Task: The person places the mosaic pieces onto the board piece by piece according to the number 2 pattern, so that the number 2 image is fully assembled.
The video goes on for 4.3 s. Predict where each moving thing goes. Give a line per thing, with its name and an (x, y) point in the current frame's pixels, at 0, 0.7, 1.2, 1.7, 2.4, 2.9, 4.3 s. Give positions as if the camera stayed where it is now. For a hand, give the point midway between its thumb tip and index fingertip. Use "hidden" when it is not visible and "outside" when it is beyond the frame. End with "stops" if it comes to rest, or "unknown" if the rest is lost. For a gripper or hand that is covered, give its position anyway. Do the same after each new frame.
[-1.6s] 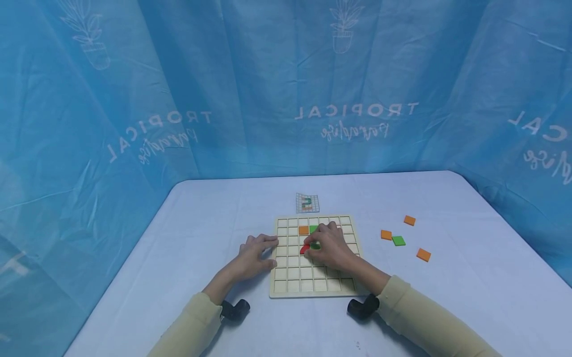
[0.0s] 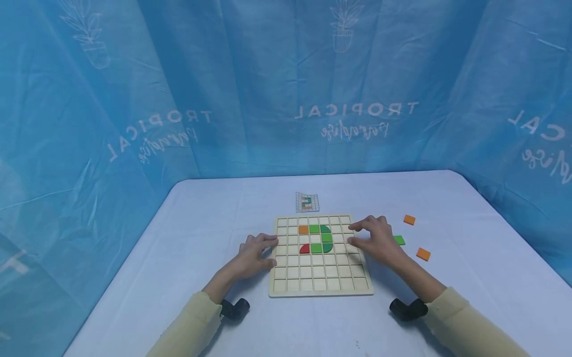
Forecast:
light green square mosaic piece: (399, 241) (399, 241) (399, 241) (399, 239) (398, 242) (399, 242) (354, 240)
right hand: (342, 234) (370, 231) (382, 235) (387, 238) (389, 240) (389, 241) (345, 240)

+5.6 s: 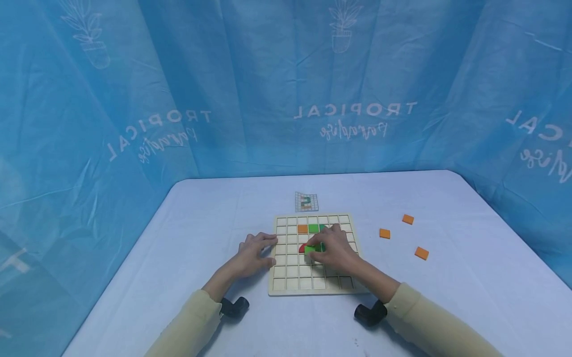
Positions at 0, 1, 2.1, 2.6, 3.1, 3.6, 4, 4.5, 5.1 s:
right hand: (301, 251) (294, 257) (295, 257) (303, 247) (321, 239) (344, 235) (362, 231) (374, 231) (377, 232)

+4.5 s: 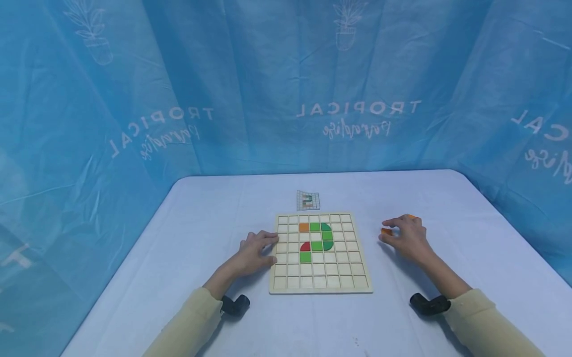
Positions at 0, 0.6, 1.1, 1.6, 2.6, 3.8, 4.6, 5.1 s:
orange square mosaic piece: (386, 232) (387, 232) (386, 234) (386, 234) (358, 238) (320, 255) (307, 266) (306, 268)
right hand: (376, 230) (379, 231) (379, 233) (379, 232) (351, 238) (313, 255) (299, 265) (297, 268)

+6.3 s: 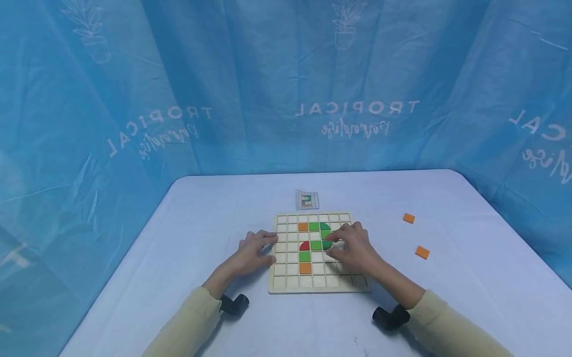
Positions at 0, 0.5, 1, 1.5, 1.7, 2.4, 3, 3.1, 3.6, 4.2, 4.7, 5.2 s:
orange square mosaic piece: (408, 218) (408, 218) (408, 218) (408, 218) (408, 218) (409, 217) (407, 218) (407, 218) (401, 219) (377, 225) (353, 237) (334, 250)
right hand: (320, 246) (352, 233) (376, 222) (393, 217) (396, 217) (400, 217) (400, 219) (400, 219) (393, 219) (369, 225) (345, 237) (325, 251)

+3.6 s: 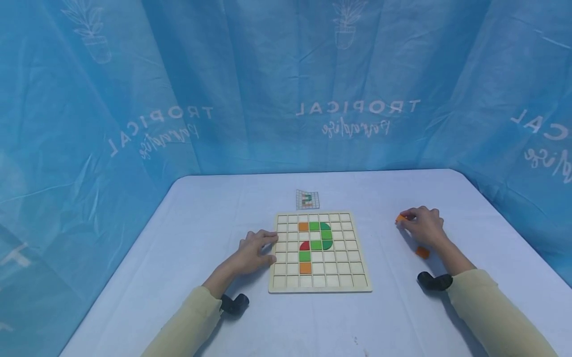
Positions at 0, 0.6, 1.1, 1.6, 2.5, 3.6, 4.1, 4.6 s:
orange square mosaic piece: (401, 219) (377, 225) (353, 237) (334, 250) (318, 264) stops
right hand: (394, 219) (370, 225) (345, 237) (325, 250) (309, 264) (313, 262) (347, 248) (388, 242)

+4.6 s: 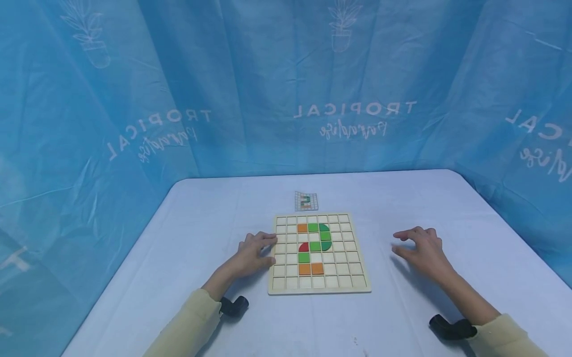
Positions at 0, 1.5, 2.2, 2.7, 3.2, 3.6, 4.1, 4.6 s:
orange square mosaic piece: hidden (420, 250) (401, 248) (369, 252) (349, 259) (336, 266) (330, 267) (329, 268)
right hand: (386, 242) (412, 251) (391, 248) (361, 251) (339, 260) (327, 266) (320, 268) (319, 268)

